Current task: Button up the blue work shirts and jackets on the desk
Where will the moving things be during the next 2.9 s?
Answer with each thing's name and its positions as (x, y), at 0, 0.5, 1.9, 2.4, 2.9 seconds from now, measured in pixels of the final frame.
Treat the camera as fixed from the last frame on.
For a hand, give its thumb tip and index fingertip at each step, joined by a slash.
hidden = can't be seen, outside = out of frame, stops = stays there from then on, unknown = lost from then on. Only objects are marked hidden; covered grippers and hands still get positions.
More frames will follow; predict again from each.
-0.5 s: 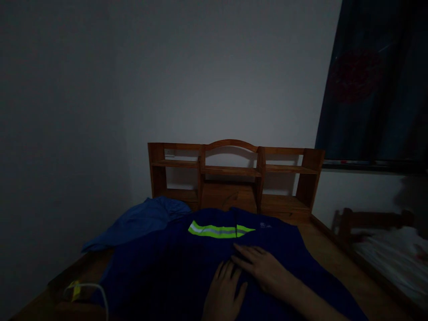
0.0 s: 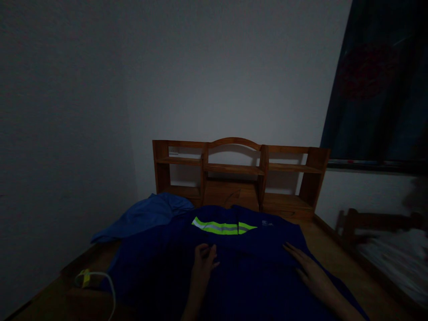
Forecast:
left hand: (213, 245)/(209, 241) (212, 222)/(204, 224) (203, 221)/(203, 207) (203, 233)/(203, 224) (202, 233)/(201, 221)
right hand: (302, 270)/(285, 246) (310, 271)/(292, 246) (282, 243)/(280, 229) unknown

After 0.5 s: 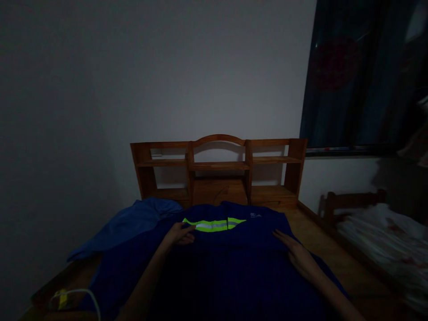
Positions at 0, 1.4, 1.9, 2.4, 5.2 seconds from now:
dark blue work jacket with reflective stripe: (224, 263) (223, 254) (226, 256) (223, 257) (231, 261)
left hand: (199, 222)/(192, 226) (188, 223)/(188, 209) (191, 235)/(192, 225) (190, 234)/(189, 223) (196, 240)/(193, 226)
right hand: (294, 255)/(277, 234) (266, 233)/(265, 220) unknown

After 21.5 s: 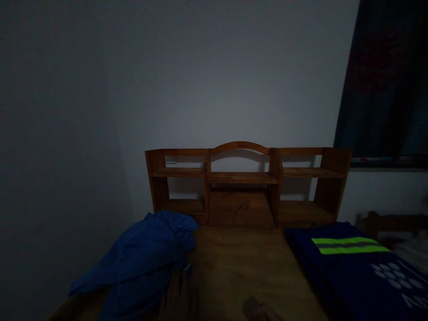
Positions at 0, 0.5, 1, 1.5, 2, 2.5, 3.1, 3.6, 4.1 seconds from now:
light blue work shirt: (144, 260) (144, 260) (146, 259) (155, 274) (203, 306) outside (238, 290) (291, 269) (263, 243)
left hand: (189, 296)/(191, 274) (189, 298)/(192, 278) (164, 262)/(161, 246) (179, 290)/(184, 286) outside outside outside/(231, 302) outside/(230, 263) (198, 245)/(202, 236)

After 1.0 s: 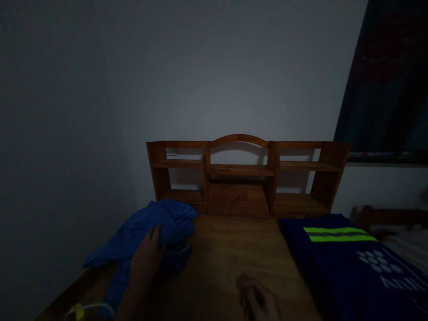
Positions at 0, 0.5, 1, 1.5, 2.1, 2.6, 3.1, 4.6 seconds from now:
light blue work shirt: (148, 241) (157, 253) (198, 280) (206, 292) (228, 266) (274, 247) (251, 225) (201, 287)
left hand: (165, 244)/(162, 230) (178, 267)/(182, 264) (227, 310)/(235, 319) outside (233, 304)/(223, 278) (252, 302)/(223, 245) (194, 228)/(198, 221) (152, 244)/(150, 240)

